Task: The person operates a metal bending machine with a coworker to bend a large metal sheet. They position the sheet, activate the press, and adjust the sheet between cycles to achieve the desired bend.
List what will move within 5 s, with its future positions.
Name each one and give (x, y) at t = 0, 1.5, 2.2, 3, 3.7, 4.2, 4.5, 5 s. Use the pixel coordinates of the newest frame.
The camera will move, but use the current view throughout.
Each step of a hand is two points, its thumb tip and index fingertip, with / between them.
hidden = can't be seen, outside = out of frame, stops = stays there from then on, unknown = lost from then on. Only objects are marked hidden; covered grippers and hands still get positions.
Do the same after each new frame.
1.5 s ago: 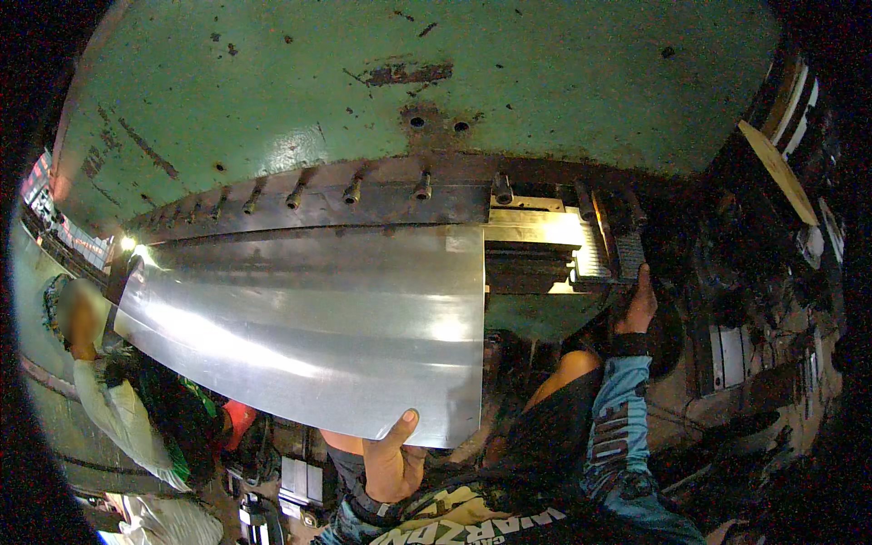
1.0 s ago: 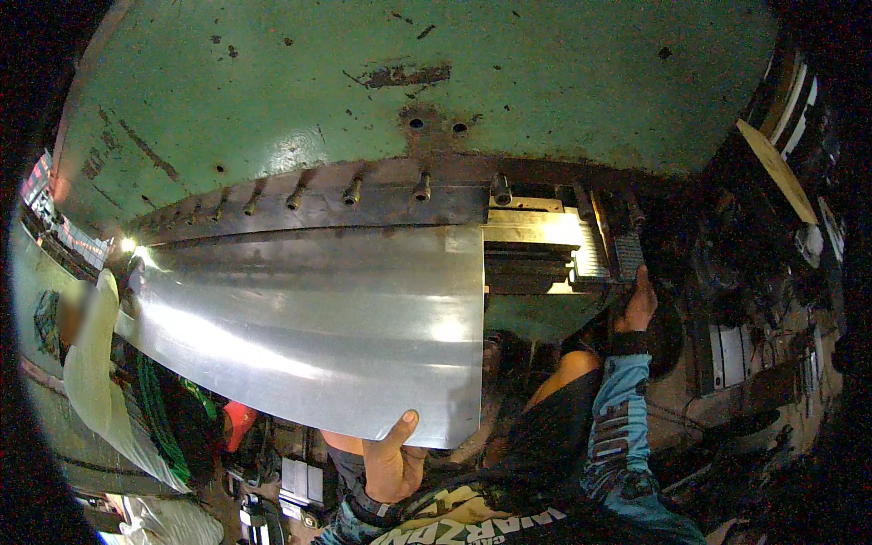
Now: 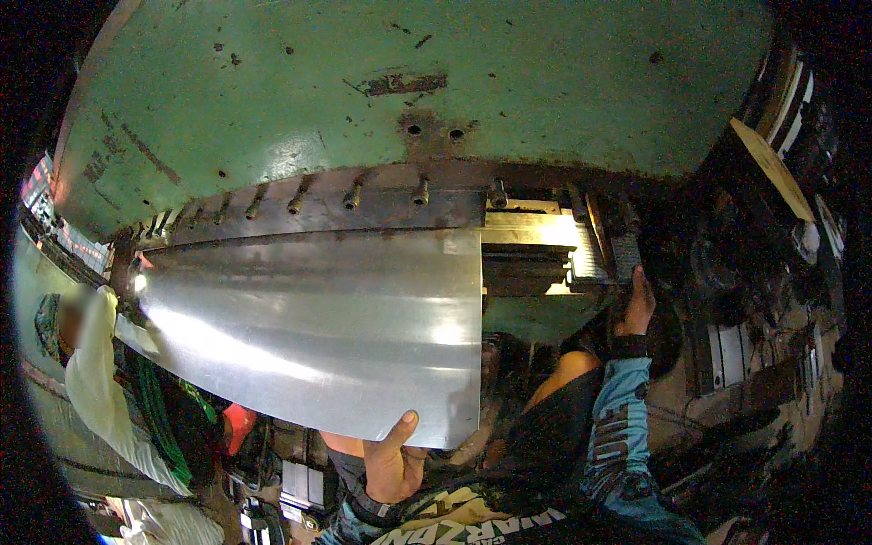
black smartphone with flashlight on: (599, 237) (599, 237) (599, 237) (599, 237) (599, 237) (599, 242) (547, 274) (523, 256)
left hand: (413, 418)/(394, 394) (411, 417)/(392, 395) (422, 417)/(406, 400) (425, 416)/(404, 393) (406, 414)/(390, 392) (404, 413)/(394, 390) (407, 415)/(394, 393) (401, 420)/(404, 415)
right hand: (641, 268)/(629, 267) (632, 273)/(631, 273) (641, 278)/(633, 273) (621, 291)/(631, 270) (634, 282)/(651, 273) (587, 272)/(594, 217) (543, 298)/(570, 234) (515, 285)/(554, 229)

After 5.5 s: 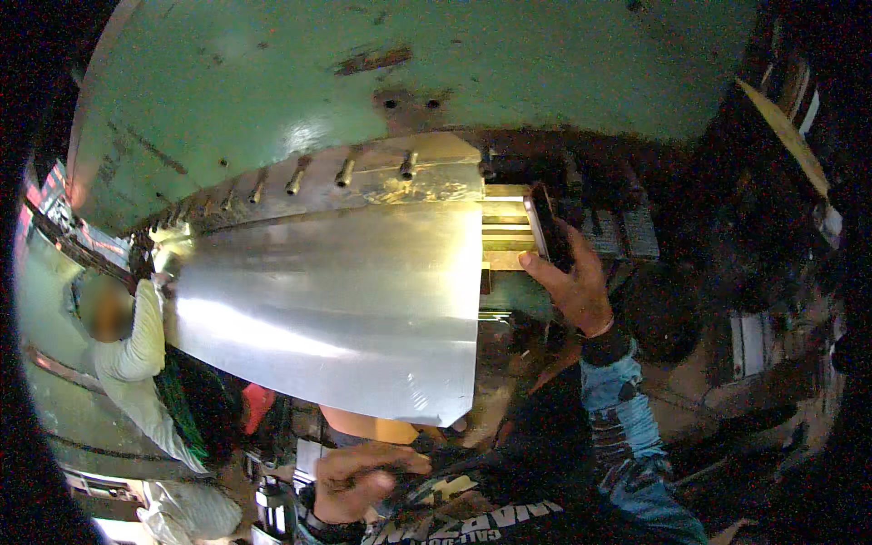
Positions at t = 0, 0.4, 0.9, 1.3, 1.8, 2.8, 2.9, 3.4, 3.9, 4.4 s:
large shiny metal sheet: (334, 302) (334, 302) (337, 301) (332, 298) (326, 302) (324, 297) (323, 297) (314, 292) (331, 294) (332, 294)
black smartphone with flashlight on: (548, 229) (581, 217) (555, 255) (627, 209) (603, 193) (606, 206) stops
left hand: (393, 477)/(407, 447) (398, 403)/(395, 379) (443, 400)/(417, 355) (333, 413)/(302, 382) (324, 410)/(337, 381) (409, 374)/(407, 352) (415, 371)/(409, 350) (419, 369)/(414, 350) (377, 370)/(379, 360) (383, 373)/(379, 356)
right hand: (524, 258)/(543, 222) (527, 246)/(540, 217) (506, 300)/(546, 227) (599, 241)/(618, 186) (605, 220)/(623, 183) (654, 235)/(655, 222) (638, 242)/(661, 226) (641, 239)/(658, 225) (653, 232)/(641, 236) (655, 230)/(643, 237)

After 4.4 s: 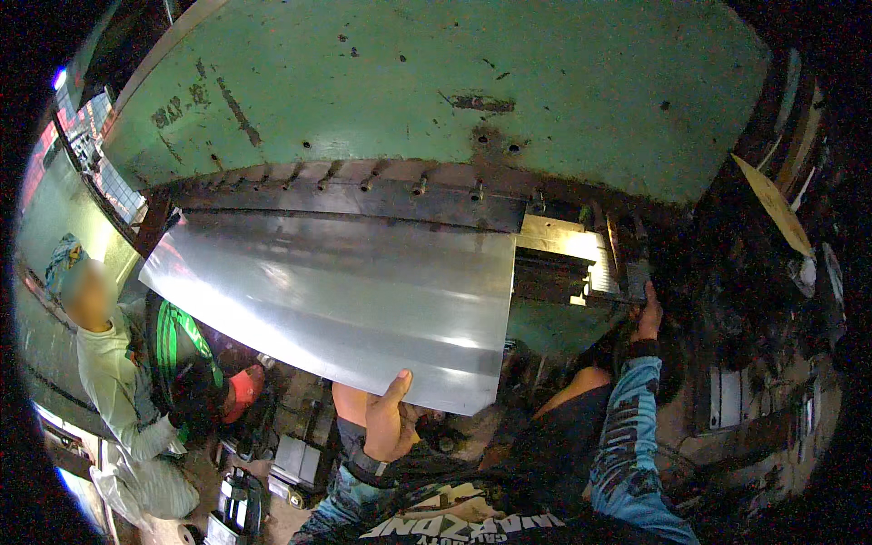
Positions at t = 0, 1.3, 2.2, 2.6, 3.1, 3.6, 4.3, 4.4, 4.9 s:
large shiny metal sheet: (352, 297) (316, 296) (312, 297) (344, 285) (343, 265) (334, 248) (330, 254) (324, 253) (324, 246)
left hand: (404, 374)/(400, 360) (394, 361)/(401, 358) (386, 363)/(385, 350) (376, 352)/(366, 329) (346, 286)/(364, 321) (314, 255)/(351, 272) (344, 266)/(350, 236) (345, 264)/(350, 237) (356, 272)/(364, 256)
right hand: (649, 281)/(638, 287) (647, 281)/(647, 269) (651, 282)/(638, 277) (642, 287)/(640, 284) (640, 284)/(637, 286) (645, 281)/(631, 279) (613, 296)/(601, 290) (618, 295)/(598, 291) (617, 289)/(612, 283)

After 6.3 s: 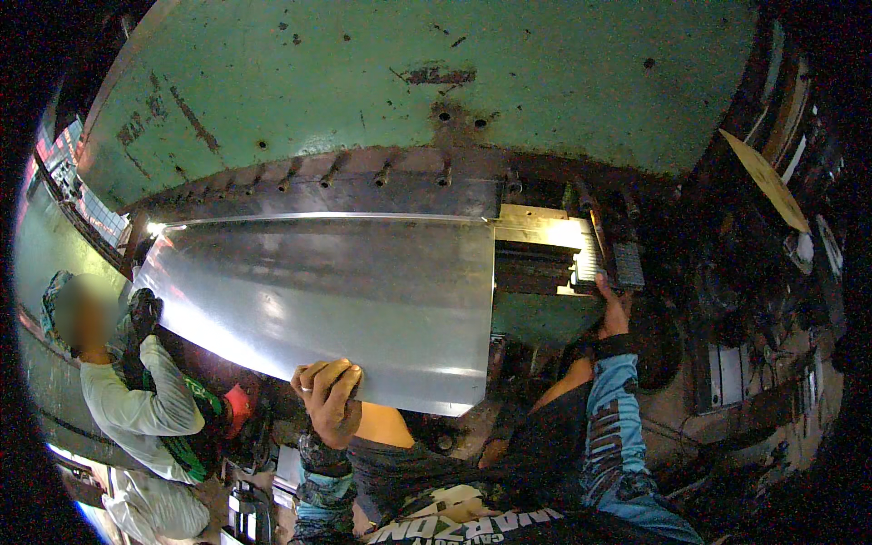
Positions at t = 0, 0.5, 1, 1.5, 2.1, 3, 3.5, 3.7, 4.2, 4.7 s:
large shiny metal sheet: (334, 300) (332, 298) (333, 297) (288, 280) (317, 259) (150, 297) (150, 297) (150, 297) (150, 297) (203, 305)
left hand: (359, 385)/(356, 372) (353, 389)/(357, 371) (356, 385)/(363, 370) (383, 339)/(383, 320) (388, 290)/(392, 271) outside/(585, 532) outside outside (514, 496)/(516, 466) (264, 401)/(238, 353)
right hand: (599, 277)/(611, 271) (598, 276)/(608, 271) (603, 295)/(613, 278) (612, 302)/(634, 276) (640, 313)/(649, 308) (654, 320)/(651, 318) (649, 313)/(651, 310) (649, 314)/(653, 311) (649, 321)/(659, 317) (498, 382)/(495, 363)

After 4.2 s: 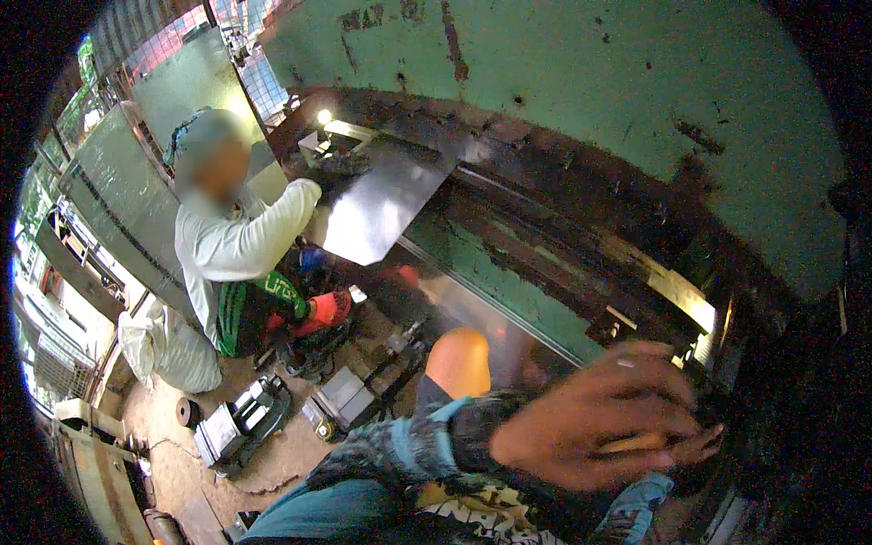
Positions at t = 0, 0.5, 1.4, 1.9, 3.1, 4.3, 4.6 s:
large shiny metal sheet: (381, 198) (399, 207) (505, 248) (468, 245) (502, 260) (571, 245) (568, 248)
left hand: (662, 459)/(682, 430) (391, 319)/(398, 266) (499, 331)/(520, 296) (526, 329)/(537, 302) (436, 292)/(451, 290) (538, 304)/(539, 298) (537, 303)/(537, 299)
right hand: (719, 420)/(725, 422) (603, 403)/(606, 388) (565, 300)/(551, 311) (567, 305)/(561, 306) (641, 318)/(637, 308) (593, 279)/(583, 280) (595, 278)/(584, 282)

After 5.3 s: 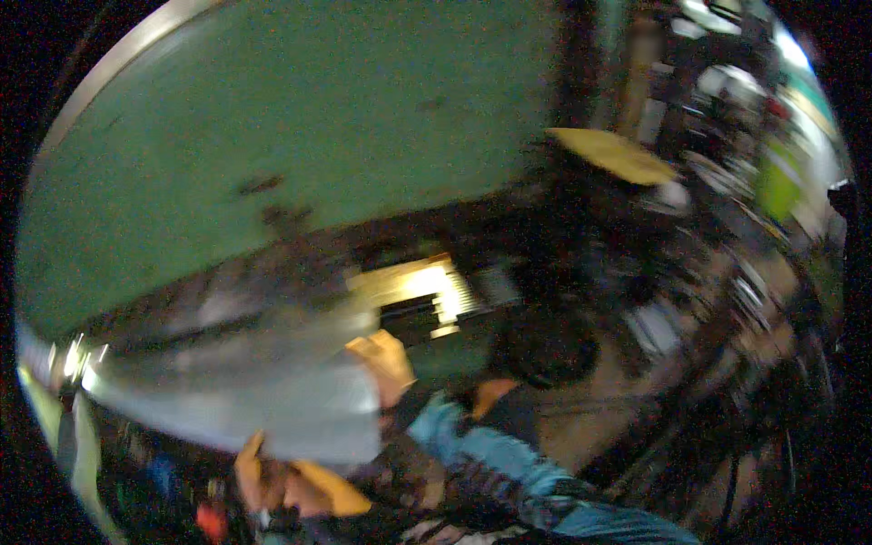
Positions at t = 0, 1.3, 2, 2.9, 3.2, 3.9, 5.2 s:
large shiny metal sheet: (259, 388) (253, 375) (278, 372) (243, 383) (260, 361) (250, 359) (246, 354)
left hand: (260, 433)/(270, 431) (434, 359)/(431, 318) (276, 465)/(262, 428) (282, 452)/(277, 421) (286, 434)/(289, 396) (276, 426)/(285, 390) (286, 404)/(289, 371)
right hand: (353, 342)/(353, 346) (368, 354)/(366, 345) (340, 348)/(336, 341) (351, 356)/(350, 355) (381, 348)/(369, 349) (395, 341)/(390, 333) (388, 315)/(383, 318)

